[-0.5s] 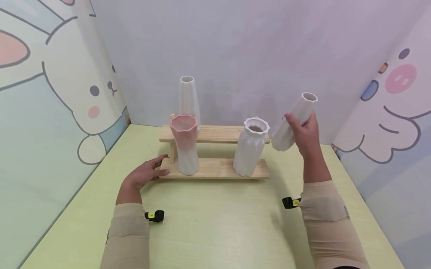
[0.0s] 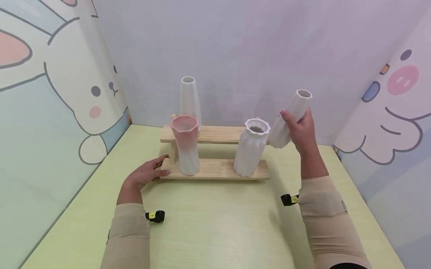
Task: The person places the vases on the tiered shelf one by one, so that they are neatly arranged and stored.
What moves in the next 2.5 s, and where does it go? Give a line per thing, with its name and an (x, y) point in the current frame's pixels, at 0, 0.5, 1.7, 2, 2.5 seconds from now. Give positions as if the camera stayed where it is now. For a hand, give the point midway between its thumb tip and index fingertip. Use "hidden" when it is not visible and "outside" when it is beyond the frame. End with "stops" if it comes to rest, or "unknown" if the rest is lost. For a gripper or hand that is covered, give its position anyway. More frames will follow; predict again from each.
tall white faceted vase: (290, 119) (284, 116) (271, 110) (267, 109) (262, 107)
right hand: (290, 107) (284, 105) (268, 100) (264, 99) (259, 97)

